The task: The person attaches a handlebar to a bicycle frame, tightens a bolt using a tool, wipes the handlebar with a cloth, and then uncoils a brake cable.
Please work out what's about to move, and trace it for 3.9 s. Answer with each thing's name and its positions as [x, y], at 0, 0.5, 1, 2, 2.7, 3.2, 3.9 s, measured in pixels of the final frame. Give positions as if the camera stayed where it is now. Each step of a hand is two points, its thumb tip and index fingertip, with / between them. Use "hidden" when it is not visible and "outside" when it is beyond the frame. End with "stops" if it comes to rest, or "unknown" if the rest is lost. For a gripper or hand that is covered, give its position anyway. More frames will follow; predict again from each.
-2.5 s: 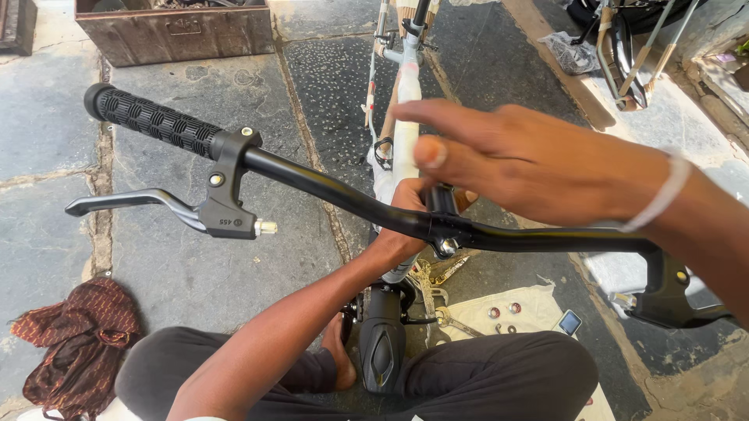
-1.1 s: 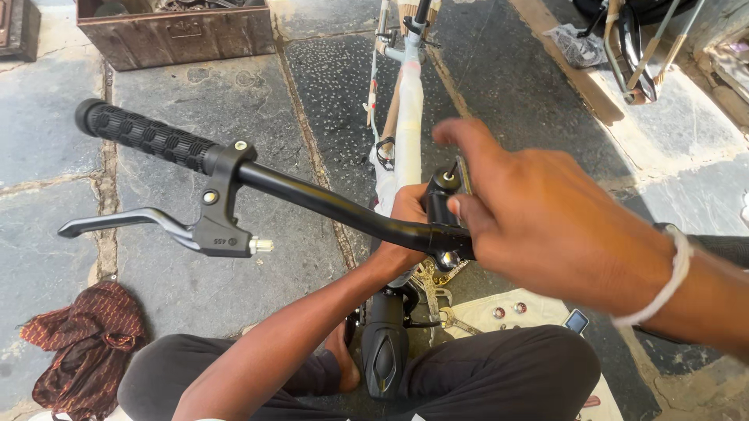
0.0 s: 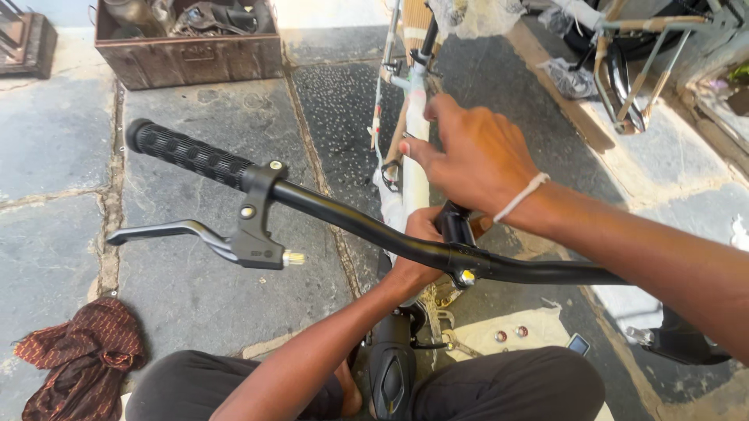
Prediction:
black handlebar with brake levers: [459, 258] [470, 258] [483, 257] [468, 252] stops
L-shaped hex key: [412, 140] [432, 149] [454, 157] stops
red patterned cloth: [84, 354] [84, 354] [105, 351] [414, 31] [475, 7] [508, 12] [362, 24]
left hand: [478, 232]/[459, 236] [295, 191]/[277, 156] [161, 317]/[130, 333] [379, 39]/outside outside outside outside

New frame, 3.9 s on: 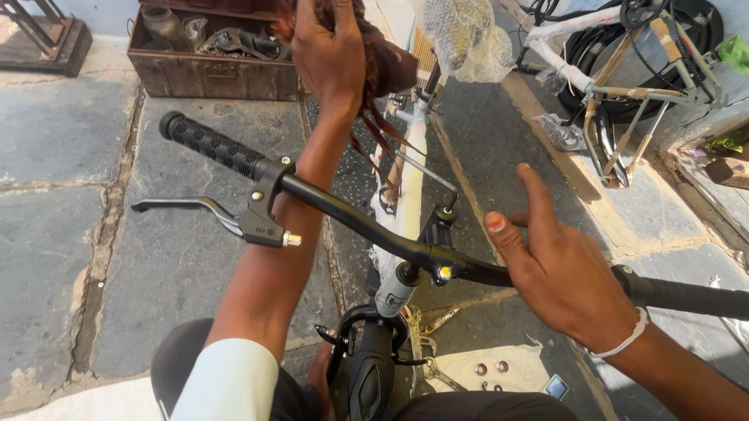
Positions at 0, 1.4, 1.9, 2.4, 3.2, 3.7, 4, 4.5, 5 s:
black handlebar with brake levers: [441, 260] [438, 264] [441, 270] [438, 262] [432, 263] [440, 270] [444, 282] stops
L-shaped hex key: [428, 173] [428, 173] [457, 197] [460, 194] [455, 201] [459, 196] [456, 205] [452, 199] [445, 192]
red patterned cloth: [369, 61] [107, 320] stops
left hand: outside/[344, 10] [143, 115]/[173, 140] [139, 123]/[166, 147] [148, 112]/[179, 135] [145, 109]/[182, 127] [144, 132]/[179, 152] [144, 143]/[176, 164] [146, 148]/[175, 168] [143, 144]/[170, 164]
right hand: [487, 207]/[524, 159] [516, 166]/[486, 137] [429, 183]/[464, 184] [461, 206]/[467, 181] [482, 218]/[492, 215] [476, 189]/[459, 177] [485, 204]/[468, 190] [463, 195]/[453, 180] [462, 193]/[444, 179]

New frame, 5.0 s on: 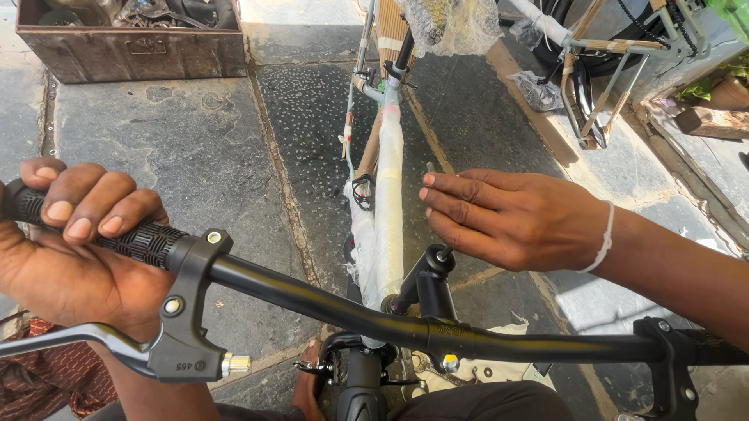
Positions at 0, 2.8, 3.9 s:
black handlebar with brake levers: [444, 340] [496, 340] [456, 330]
L-shaped hex key: [442, 228] [579, 280] [567, 292]
red patterned cloth: [53, 368] [63, 387] [386, 290]
left hand: [7, 203]/[56, 228] [122, 337]/[99, 342] [409, 326]/[429, 304]
right hand: [463, 224]/[439, 210] [539, 293]/[574, 328] [544, 299]/[589, 340]

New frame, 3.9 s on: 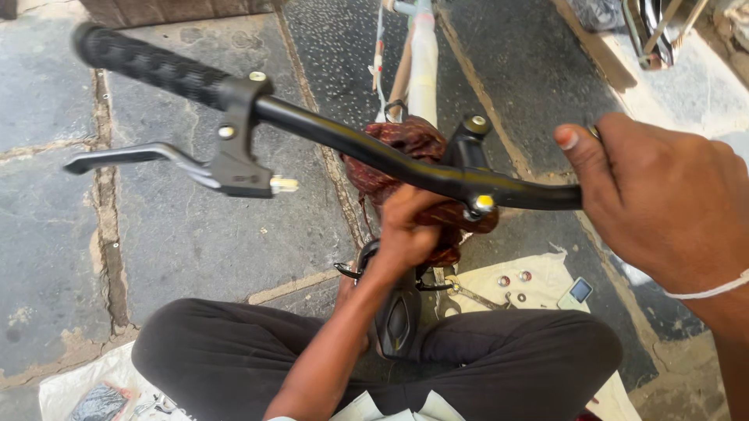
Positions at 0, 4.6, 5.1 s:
red patterned cloth: [412, 181] outside outside
left hand: [435, 216]/[454, 188] outside outside

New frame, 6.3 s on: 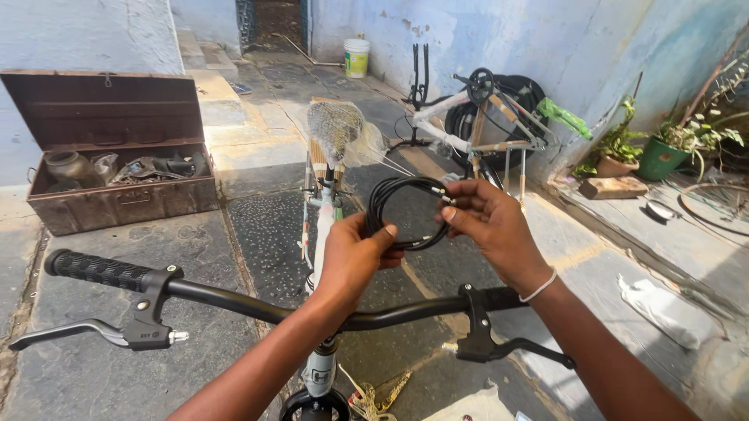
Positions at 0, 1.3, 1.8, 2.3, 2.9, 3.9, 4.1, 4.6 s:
black brake cable: [408, 214] [404, 222] [417, 244] [412, 246] [398, 241] [401, 241] [396, 244] [392, 249]
left hand: [393, 225]/[394, 229] [389, 205]/[400, 218] [405, 215]/[415, 240] [397, 210]/[404, 232] [397, 215]/[392, 222] [384, 198]/[385, 206] [390, 206]/[388, 211] [350, 193]/[360, 215]
right hand: [451, 214]/[450, 192] [426, 234]/[417, 224] [440, 211]/[430, 231] [414, 225]/[420, 239] [423, 238]/[410, 235] [425, 236]/[439, 233] [420, 236]/[438, 237] [412, 234]/[429, 236]

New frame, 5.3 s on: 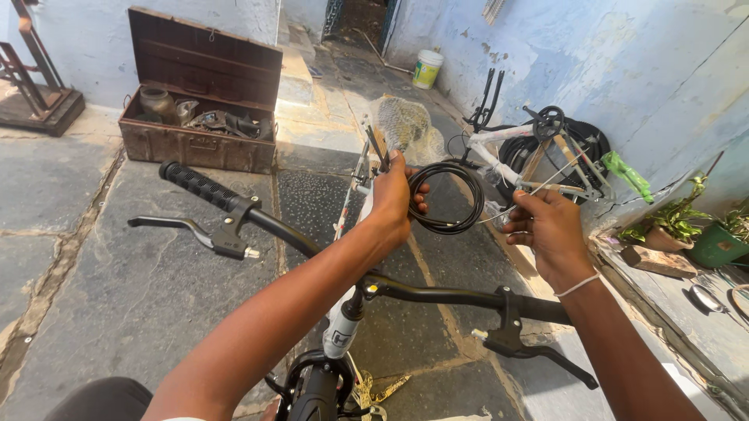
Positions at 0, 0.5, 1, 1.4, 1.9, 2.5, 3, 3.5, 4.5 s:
black brake cable: [446, 198] [463, 208] [476, 204] [467, 203] [469, 202] [468, 217] [440, 171] [448, 228] [428, 250]
left hand: [394, 152]/[419, 175] [422, 156]/[440, 182] [468, 168]/[455, 179] [458, 158]/[449, 172] [459, 161]/[450, 175] [458, 181]/[456, 196] [396, 145]/[405, 161] [451, 177]/[457, 214] [453, 192]/[430, 227]
right hand: [519, 195]/[519, 203] [528, 214]/[529, 224] [511, 229]/[504, 230] [492, 238]/[478, 229] [495, 233]/[482, 220] [479, 188]/[477, 184] [577, 175]/[572, 180] [520, 203]/[526, 195] [611, 162]/[604, 167]

